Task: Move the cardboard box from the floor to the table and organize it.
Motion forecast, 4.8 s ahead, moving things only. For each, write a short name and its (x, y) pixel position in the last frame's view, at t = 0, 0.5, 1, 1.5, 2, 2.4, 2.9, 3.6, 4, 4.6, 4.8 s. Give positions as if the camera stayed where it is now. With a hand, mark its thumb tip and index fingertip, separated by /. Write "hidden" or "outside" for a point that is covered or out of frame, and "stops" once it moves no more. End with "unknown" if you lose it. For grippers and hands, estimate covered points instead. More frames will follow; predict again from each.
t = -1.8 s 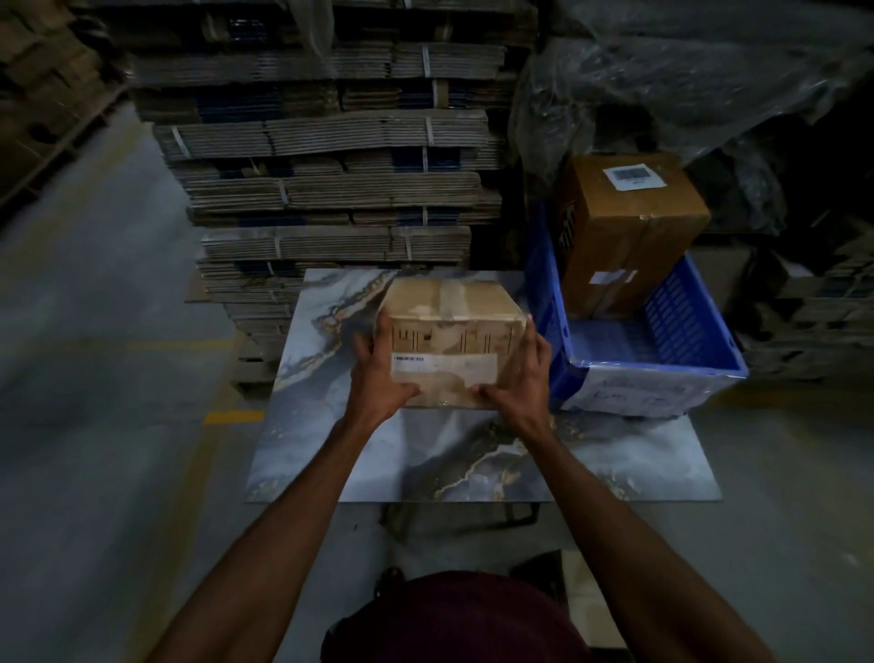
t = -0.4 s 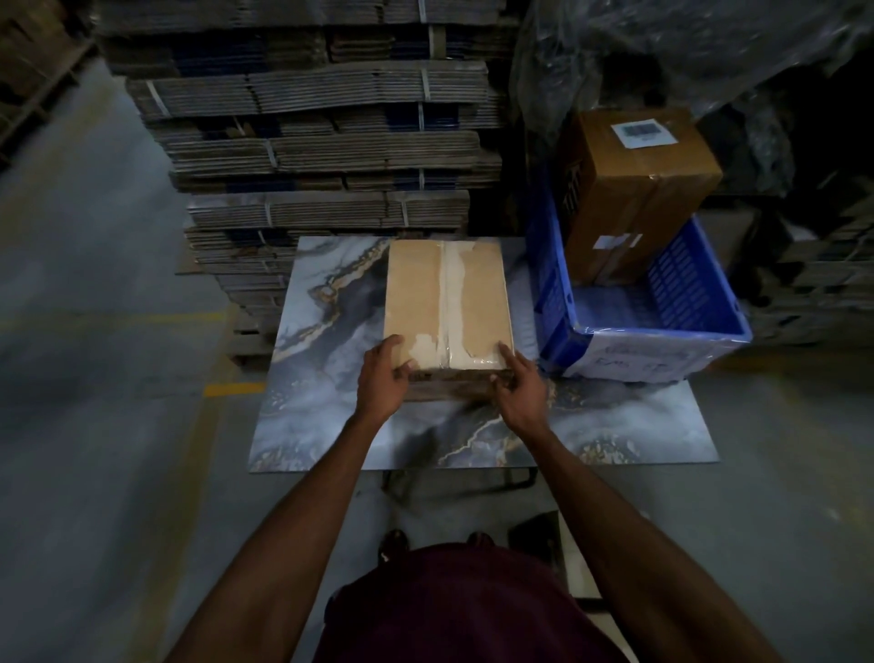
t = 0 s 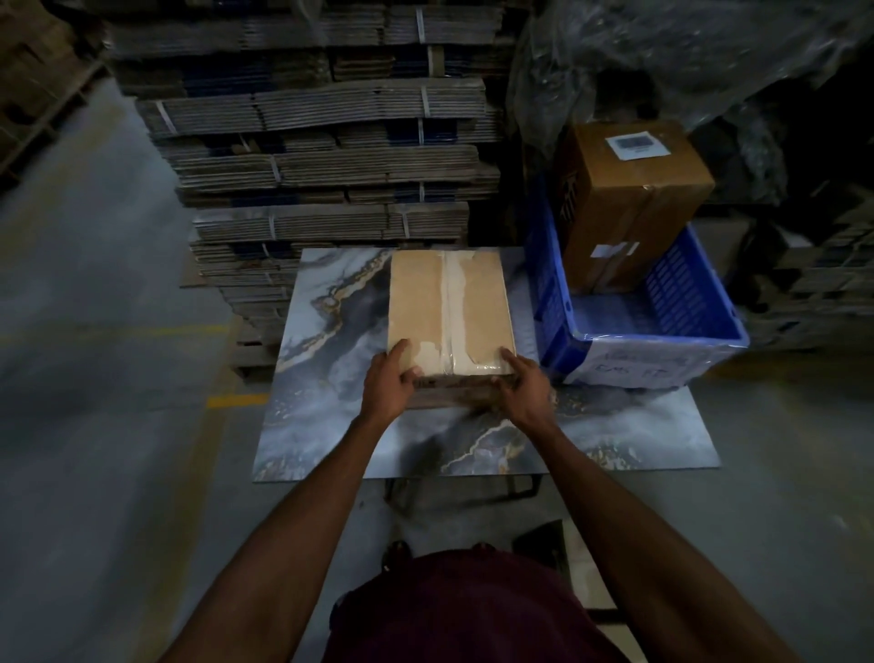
brown cardboard box with clear tape and white label: (451, 325) (471, 301) (483, 269) (489, 250) stops
left hand: (416, 370)/(407, 345) (436, 333)/(435, 313) (466, 281)/(454, 283) (470, 249)/(462, 266) (466, 287)/(461, 254) (495, 360)/(485, 320) (592, 605)/(580, 538) outside outside outside outside
right hand: (498, 378)/(502, 348) (515, 356)/(503, 318) (526, 316)/(523, 281) (519, 300)/(526, 266) (509, 304)/(521, 268) (515, 369)/(531, 332) (597, 602)/(632, 567) outside outside outside outside

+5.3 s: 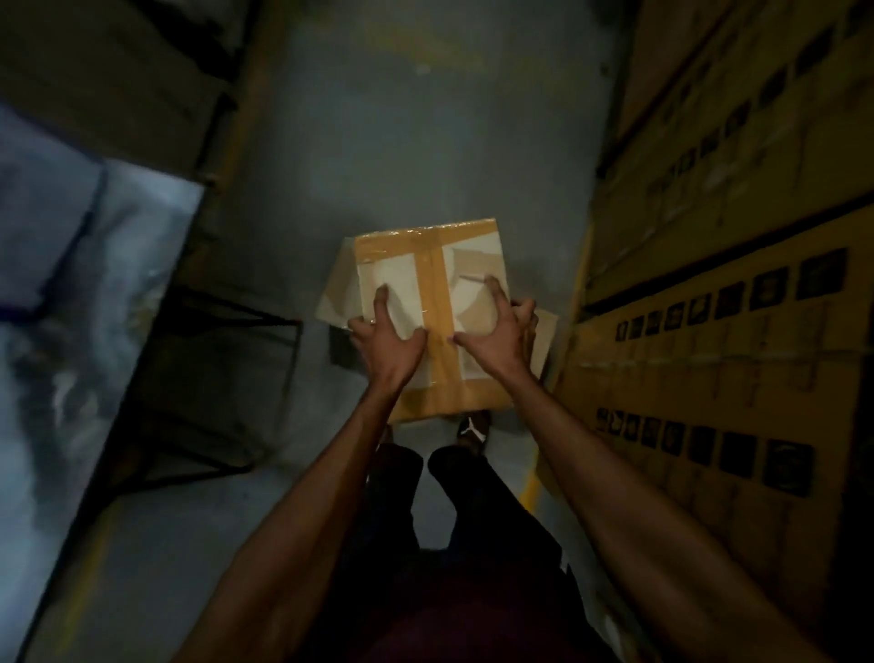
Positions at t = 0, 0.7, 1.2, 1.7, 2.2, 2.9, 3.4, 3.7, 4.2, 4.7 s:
cardboard box with orange-brown tape: (436, 319) (74, 523) outside outside outside outside outside stops
left hand: (426, 327)/(380, 289) (54, 547)/outside outside outside outside outside outside outside outside outside
right hand: (447, 335)/(489, 276) (84, 524)/(70, 430) outside outside outside outside outside outside outside outside

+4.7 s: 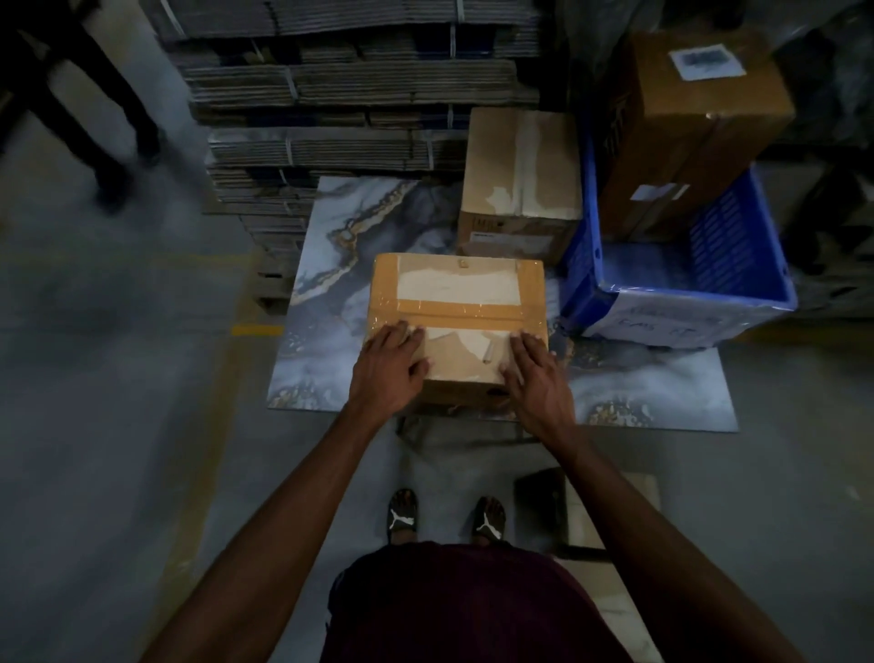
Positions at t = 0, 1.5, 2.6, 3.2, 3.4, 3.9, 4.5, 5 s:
left hand: (426, 360)/(415, 332) (442, 391)/(450, 362) (406, 375)/(405, 370) (396, 362)/(397, 352) (390, 353)/(387, 334) (389, 327)/(386, 309) (399, 298)/(387, 274) (410, 286)/(400, 264)
right hand: (506, 364)/(518, 337) (466, 391)/(466, 368) (510, 384)/(508, 371) (524, 367)/(520, 355) (527, 358)/(526, 340) (525, 330)/(531, 313) (514, 311)/(523, 297) (506, 286)/(518, 263)

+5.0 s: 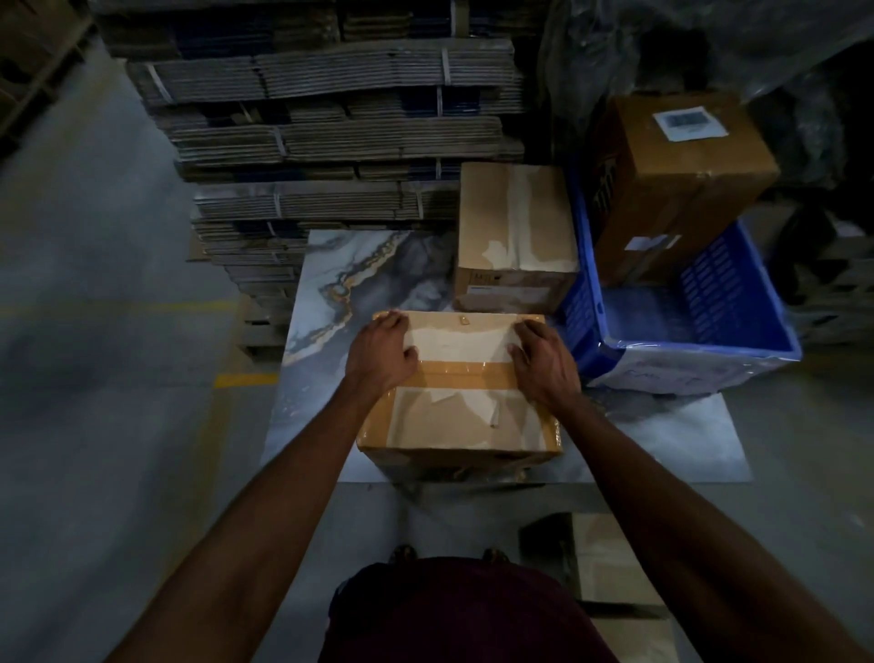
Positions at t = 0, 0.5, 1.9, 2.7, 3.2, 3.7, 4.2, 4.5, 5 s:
cardboard box with orange-brown tape: (460, 392) (463, 391) (460, 393) (459, 400) (472, 396) (470, 377) stops
left hand: (412, 350)/(400, 325) (449, 347)/(437, 313) (432, 369)/(429, 357) (396, 423)/(387, 394) (403, 350)/(365, 312) (420, 341)/(406, 312) (451, 336)/(449, 308) (450, 339)/(435, 318) (439, 345)/(434, 322)
right hand: (512, 346)/(522, 321) (481, 348)/(494, 317) (499, 369)/(498, 366) (531, 419)/(542, 394) (541, 345)/(576, 306) (528, 344)/(545, 318) (468, 342)/(466, 326) (480, 336)/(483, 313) (502, 337)/(503, 314)

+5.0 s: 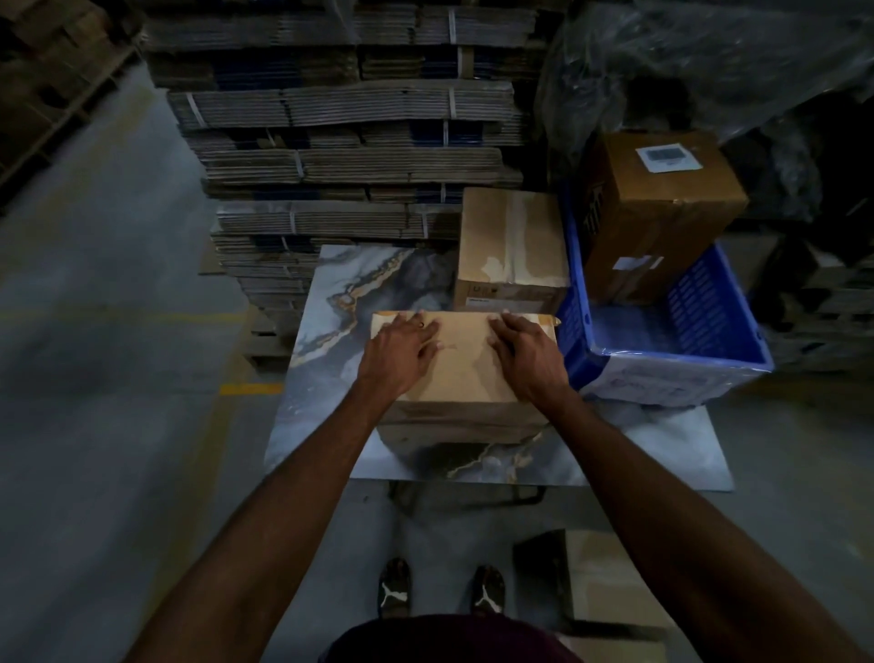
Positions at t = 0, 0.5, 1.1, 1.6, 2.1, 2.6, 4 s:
left hand: (437, 343)/(433, 323) (434, 346)/(431, 321) (423, 364)/(420, 340) (431, 370)/(427, 345) (446, 368)/(442, 341) (457, 364)/(455, 335) (441, 393)/(444, 371)
right hand: (494, 337)/(496, 318) (502, 340)/(504, 315) (513, 358)/(515, 337) (499, 364)/(502, 343) (476, 357)/(482, 337) (469, 361)/(467, 344) (484, 394)/(488, 369)

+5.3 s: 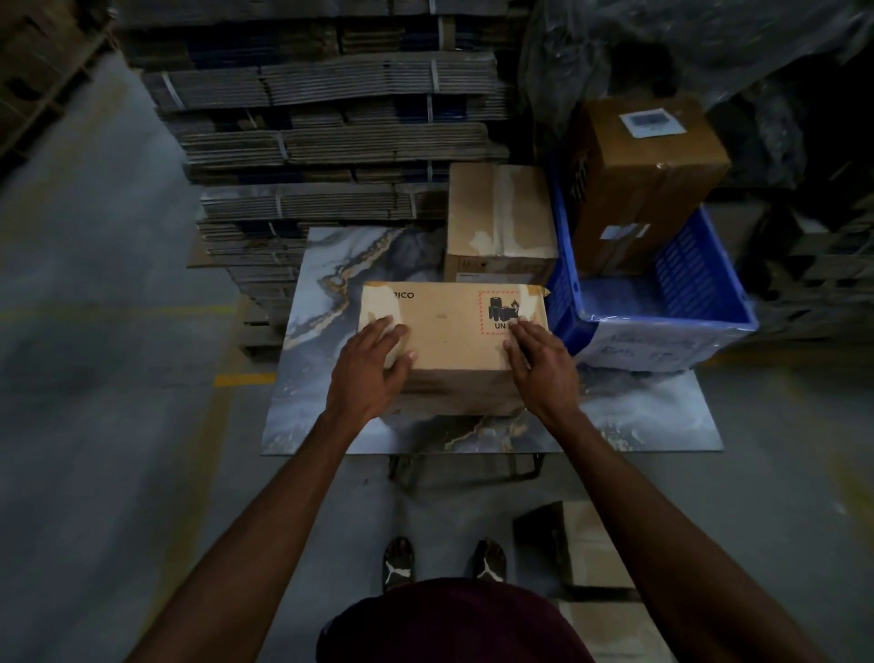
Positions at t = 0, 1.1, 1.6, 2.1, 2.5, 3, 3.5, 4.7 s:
cardboard box with orange-brown tape: (453, 344) (456, 343) (454, 345) (450, 350) (463, 371) (459, 365) stops
left hand: (410, 352)/(404, 330) (427, 319)/(410, 290) (408, 346)/(395, 321) (399, 350)/(385, 328) (403, 359)/(377, 302) (410, 356)/(389, 322) (432, 346)/(426, 316) (444, 332)/(435, 300)
right hand: (511, 342)/(516, 324) (497, 311)/(507, 288) (500, 351)/(507, 321) (509, 356)/(532, 324) (509, 356)/(543, 303) (503, 362)/(520, 329) (471, 344)/(480, 314) (475, 329)/(481, 299)

